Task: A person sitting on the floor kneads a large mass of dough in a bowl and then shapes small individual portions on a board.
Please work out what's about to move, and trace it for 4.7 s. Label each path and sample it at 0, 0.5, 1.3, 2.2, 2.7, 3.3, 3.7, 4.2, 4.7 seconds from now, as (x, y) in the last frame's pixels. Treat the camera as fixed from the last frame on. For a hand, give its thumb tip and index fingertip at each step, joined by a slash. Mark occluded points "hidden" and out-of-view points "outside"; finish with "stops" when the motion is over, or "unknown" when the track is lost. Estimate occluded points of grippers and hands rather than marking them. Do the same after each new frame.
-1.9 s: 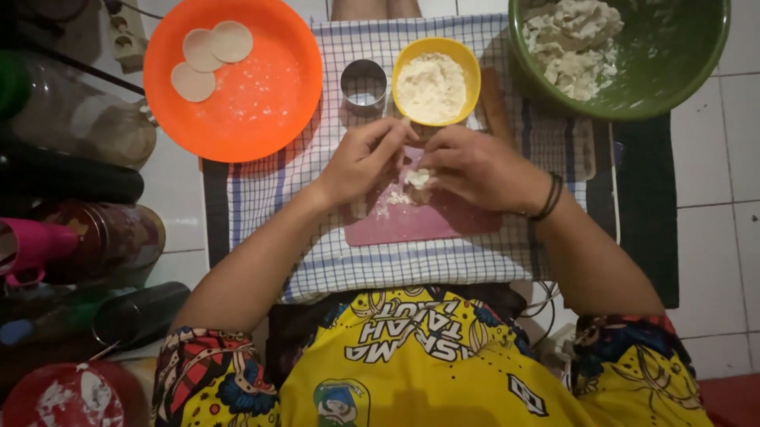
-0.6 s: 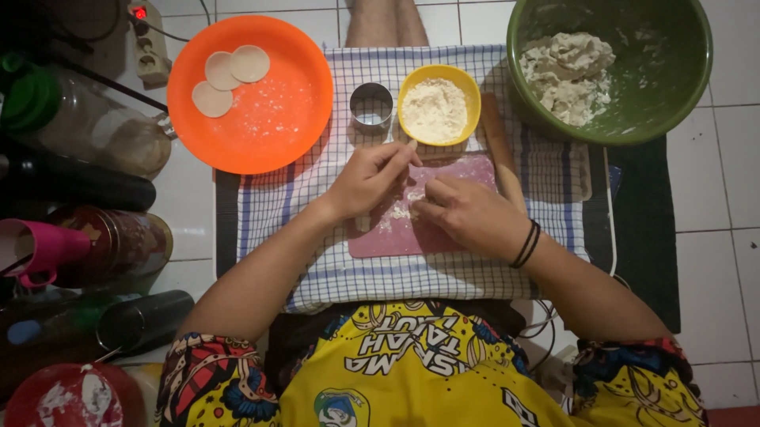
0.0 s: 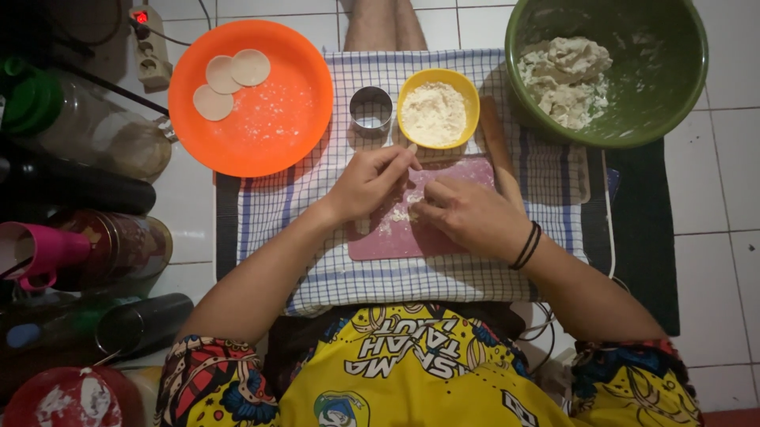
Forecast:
right hand: (428, 213)/(424, 212) (427, 205)/(419, 199) (420, 206)/(422, 202) (403, 229)/(385, 224) (407, 230)/(401, 222) (410, 222)/(402, 222) (408, 222)/(401, 223) (424, 197)/(422, 197) (424, 198)/(423, 195)

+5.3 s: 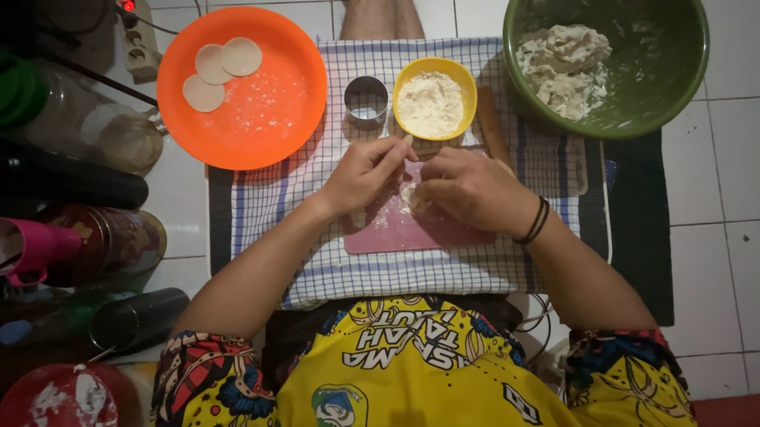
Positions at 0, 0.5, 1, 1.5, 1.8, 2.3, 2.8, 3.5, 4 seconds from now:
right hand: (427, 194)/(428, 195) (430, 198)/(432, 198) (420, 201)/(418, 181) (409, 215)/(399, 191) (412, 207)/(395, 187) (419, 204)/(399, 188) (418, 202)/(403, 191) (418, 203)/(410, 196) (417, 201)/(410, 196)

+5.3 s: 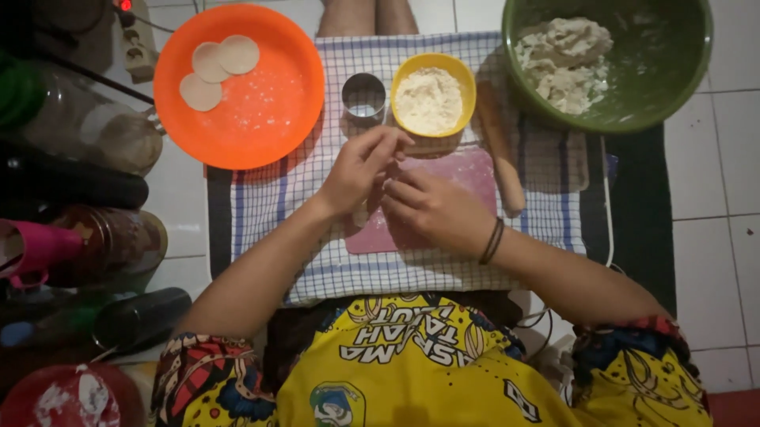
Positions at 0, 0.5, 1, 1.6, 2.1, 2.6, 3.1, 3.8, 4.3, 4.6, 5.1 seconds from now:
small piece of dough: hidden hidden hidden hidden hidden (410, 194) (411, 200) (405, 187) (401, 189) (391, 186) (399, 188)
right hand: (397, 207)/(380, 197) (378, 219)/(364, 213) (403, 216)/(393, 210) (412, 207)/(404, 210) (408, 209)/(407, 211) (407, 196)/(400, 191) (401, 207)/(385, 189) (401, 191)/(412, 215) (407, 185)/(437, 220) (393, 207)/(383, 174) (395, 200)/(383, 184)

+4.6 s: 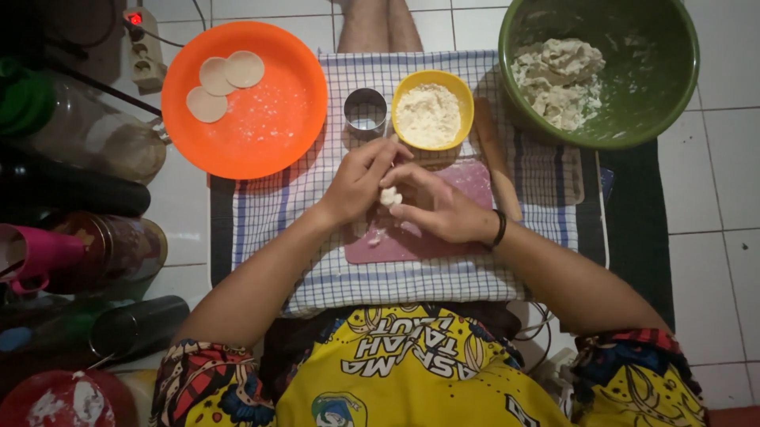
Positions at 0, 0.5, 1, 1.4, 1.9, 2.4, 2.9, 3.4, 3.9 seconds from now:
small piece of dough: (391, 197) (398, 199) hidden hidden hidden (369, 217) (376, 215) (379, 217) (387, 210)
left hand: (395, 147)/(416, 160) (388, 145)/(412, 158) (381, 141)/(404, 159) (378, 140)/(403, 158) (377, 139)/(402, 158) (380, 142)/(407, 160) stops
right hand: (393, 218)/(383, 186) (395, 211)/(383, 195) (376, 220)/(366, 209) (363, 261)/(359, 248) (367, 245)/(370, 237) (370, 222)/(369, 213) (374, 221)/(374, 209) (379, 227)/(371, 203) (387, 216)/(378, 204)

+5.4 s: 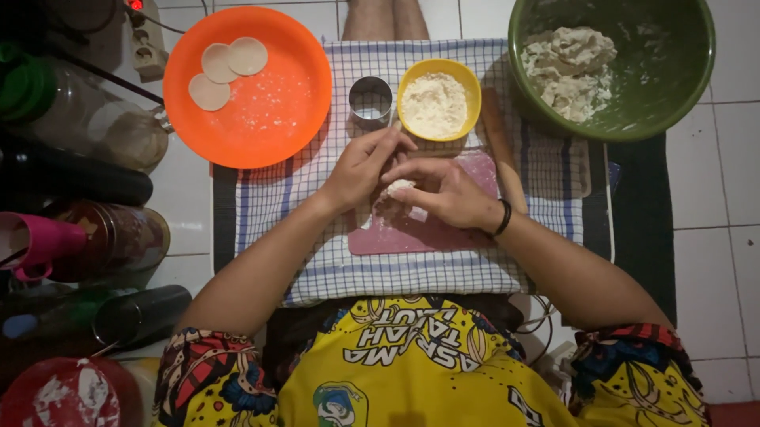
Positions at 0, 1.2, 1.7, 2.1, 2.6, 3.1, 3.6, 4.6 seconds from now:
small piece of dough: (400, 187) (396, 200) (399, 211) (392, 204) (397, 198) (417, 198) (411, 205) (409, 215)
right hand: (395, 195)/(385, 181) (404, 214)/(381, 193) (401, 219)/(385, 211) (399, 217)/(381, 201) (411, 204)/(383, 183) (399, 228)/(394, 207) (393, 237)/(385, 209) (392, 224)/(396, 228)

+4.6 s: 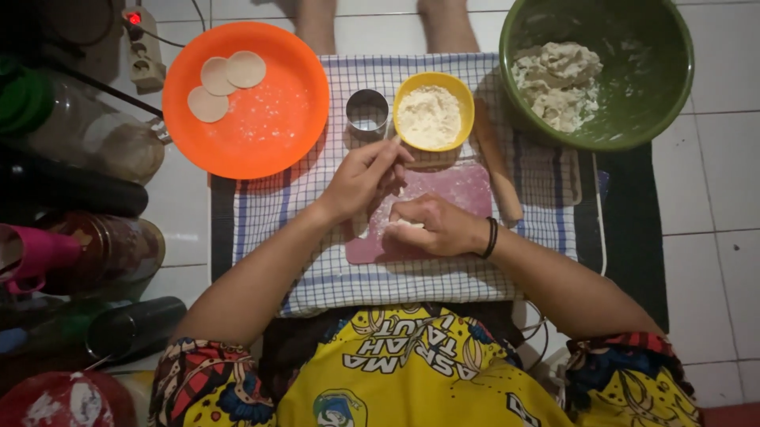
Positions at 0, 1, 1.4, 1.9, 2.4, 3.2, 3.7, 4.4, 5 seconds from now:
small piece of dough: (407, 222) (399, 213) (402, 210) (406, 192) (406, 195) (401, 205) (400, 210) (410, 199) (407, 195)
right hand: (391, 231)/(395, 235) (398, 205)/(384, 224) (392, 236)/(381, 208) (399, 202)/(400, 208) (405, 197)/(403, 215) (400, 212)/(384, 200) (400, 219)/(394, 222) (392, 213)/(387, 216) (406, 192)/(422, 217)

